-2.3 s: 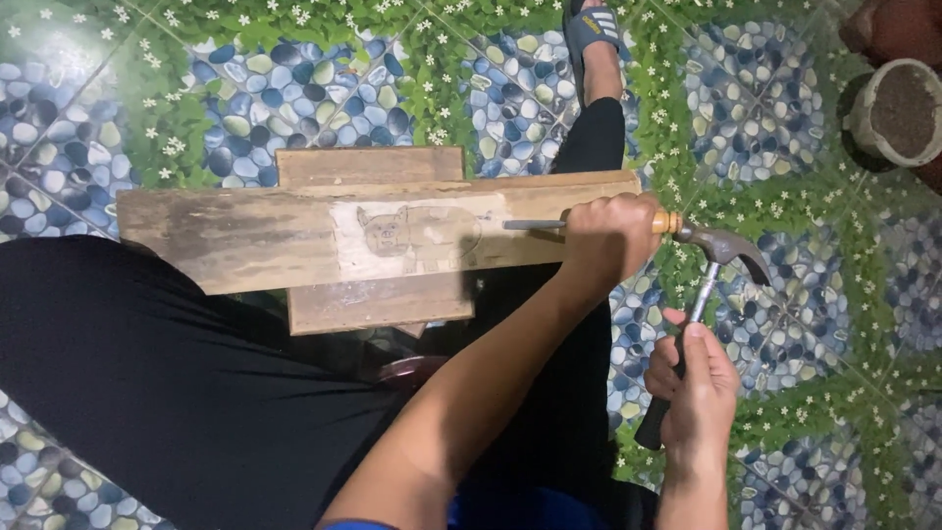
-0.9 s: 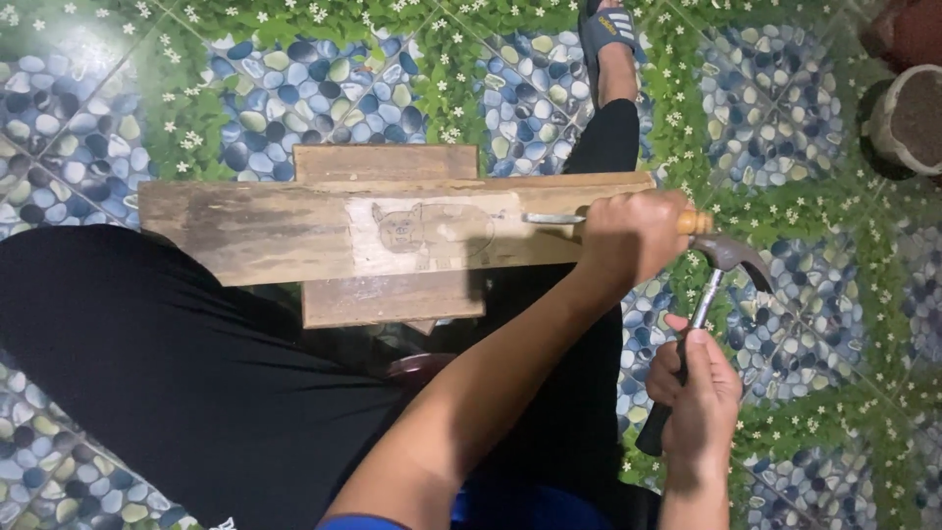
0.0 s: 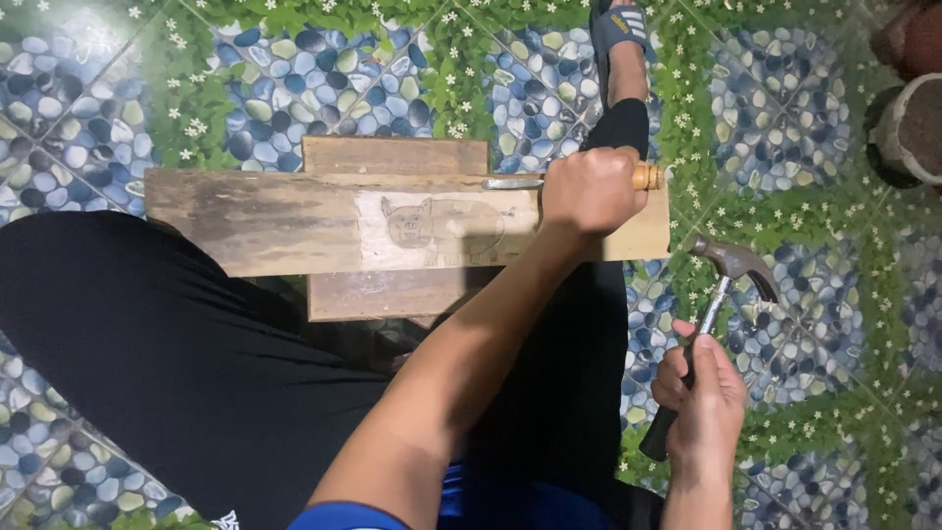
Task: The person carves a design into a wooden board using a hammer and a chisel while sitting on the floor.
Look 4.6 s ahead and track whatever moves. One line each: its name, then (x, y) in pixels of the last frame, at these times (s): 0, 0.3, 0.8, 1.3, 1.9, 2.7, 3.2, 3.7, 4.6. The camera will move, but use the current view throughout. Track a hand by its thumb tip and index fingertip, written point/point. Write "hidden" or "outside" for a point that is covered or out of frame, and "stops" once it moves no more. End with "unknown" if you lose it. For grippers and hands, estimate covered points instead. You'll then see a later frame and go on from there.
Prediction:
claw hammer with black grip: (712, 309) (715, 308) (730, 290) (735, 272) (725, 254) (723, 227) (697, 231) (720, 242) (688, 240)
right hand: (703, 339)/(675, 322) (705, 335)/(678, 320) (717, 320)/(689, 303) (720, 307)/(689, 291) (713, 288)/(683, 269) (711, 261)/(678, 252) (693, 266)/(662, 250) (710, 273)/(683, 256) (685, 274)/(657, 260)

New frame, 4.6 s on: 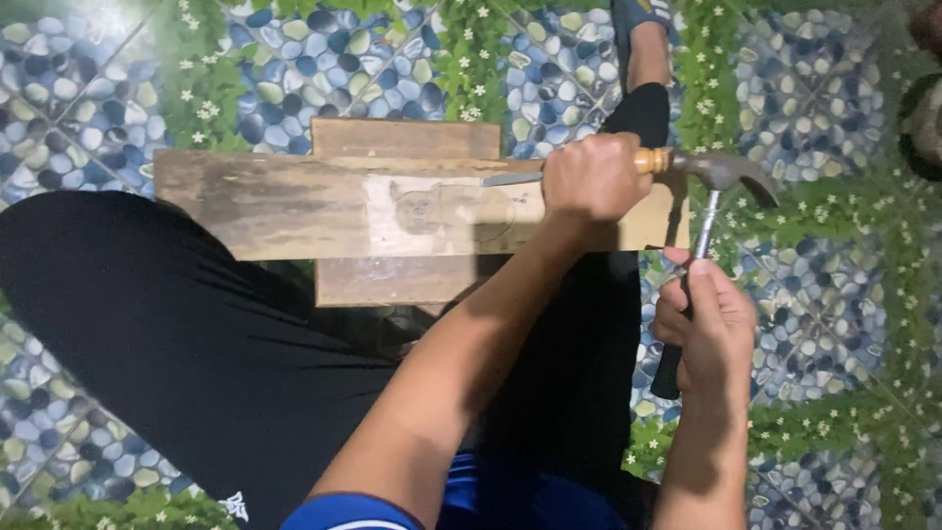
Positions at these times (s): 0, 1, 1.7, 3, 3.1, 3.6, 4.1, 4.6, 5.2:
claw hammer with black grip: (706, 228) (716, 223) (704, 223) (685, 227) (695, 226) (688, 219) (678, 218) (684, 223) (704, 218)
chisel with wooden handle: (577, 171) (562, 167) (559, 166) (554, 164) (552, 164) (547, 160) (543, 161) (559, 150) (557, 155)
left hand: (642, 166)/(626, 165) (627, 166)/(613, 159) (625, 163)/(610, 158) (623, 165)/(607, 159) (622, 163)/(605, 157) (611, 160)/(599, 154) (607, 160)/(594, 154) (619, 138)/(610, 135) (593, 135)/(600, 149)
right hand: (703, 264)/(673, 249) (707, 261)/(673, 245) (697, 262)/(667, 249) (683, 264)/(658, 253) (688, 262)/(662, 248) (679, 256)/(653, 242) (675, 256)/(647, 240) (676, 256)/(651, 246) (693, 254)/(663, 240)

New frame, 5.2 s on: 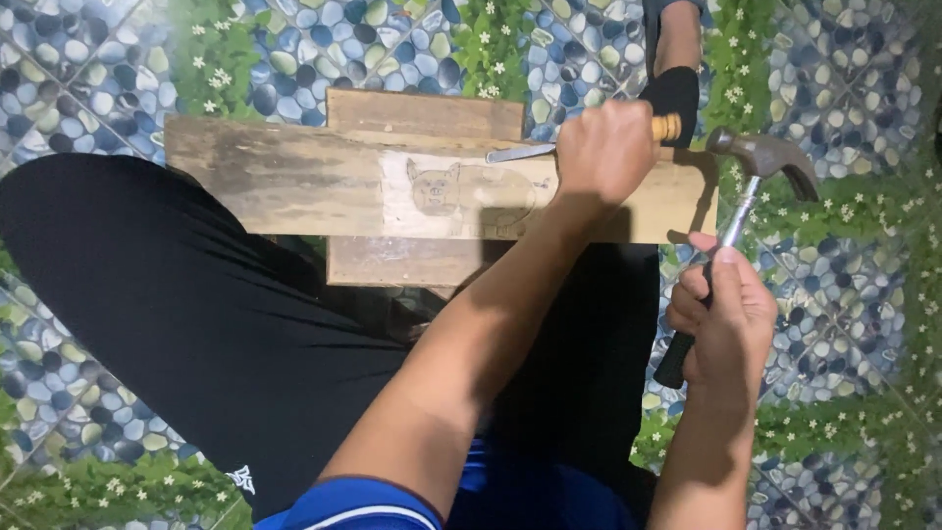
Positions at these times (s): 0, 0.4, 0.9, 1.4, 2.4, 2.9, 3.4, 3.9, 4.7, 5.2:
claw hammer with black grip: (739, 215) (737, 219) (743, 221) (731, 219) (716, 224) stops
left hand: (623, 123)/(629, 137) (639, 133)/(643, 147) (654, 133)/(651, 139) (653, 131)/(647, 137) (653, 141)/(640, 146) (636, 141)/(638, 144) (642, 142)/(639, 147) (643, 144)/(638, 142) (637, 147)/(629, 155) (634, 131)/(634, 155)
right hand: (724, 252)/(692, 236) (723, 254)/(693, 241) (727, 257)/(695, 244) (719, 256)/(689, 244) (706, 262)/(676, 255) (708, 259)/(679, 249) stops

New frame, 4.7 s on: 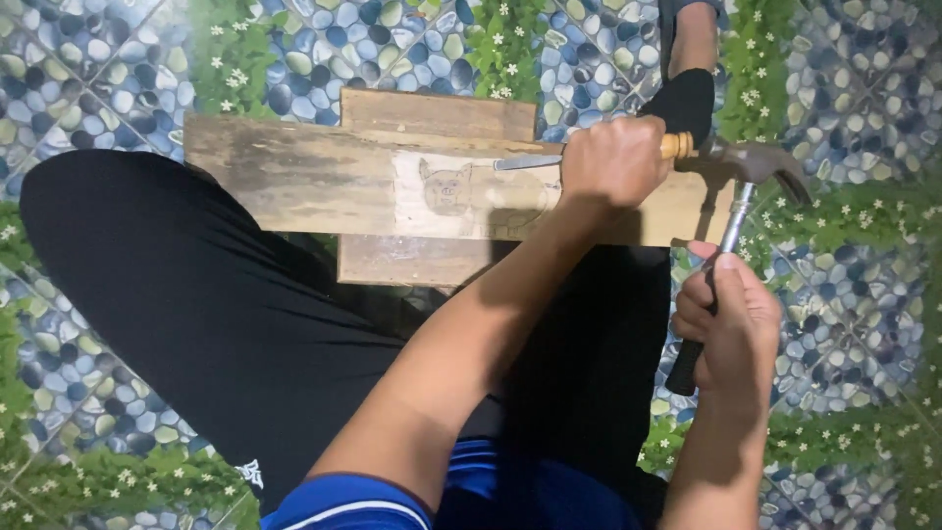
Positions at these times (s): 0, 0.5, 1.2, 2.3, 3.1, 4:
claw hammer with black grip: (734, 221) (736, 220) (744, 209) (747, 205) (741, 205) (719, 205)
left hand: (651, 146)/(643, 155) (648, 130)/(648, 154) (648, 131)/(649, 140) (658, 139)/(642, 135) (648, 133)/(640, 135) (641, 128)/(636, 127)
right hand: (725, 259)/(693, 245) (727, 259)/(694, 246) (732, 245)/(699, 236) (735, 242)/(701, 232) (730, 240)/(694, 235) (709, 241)/(677, 233)

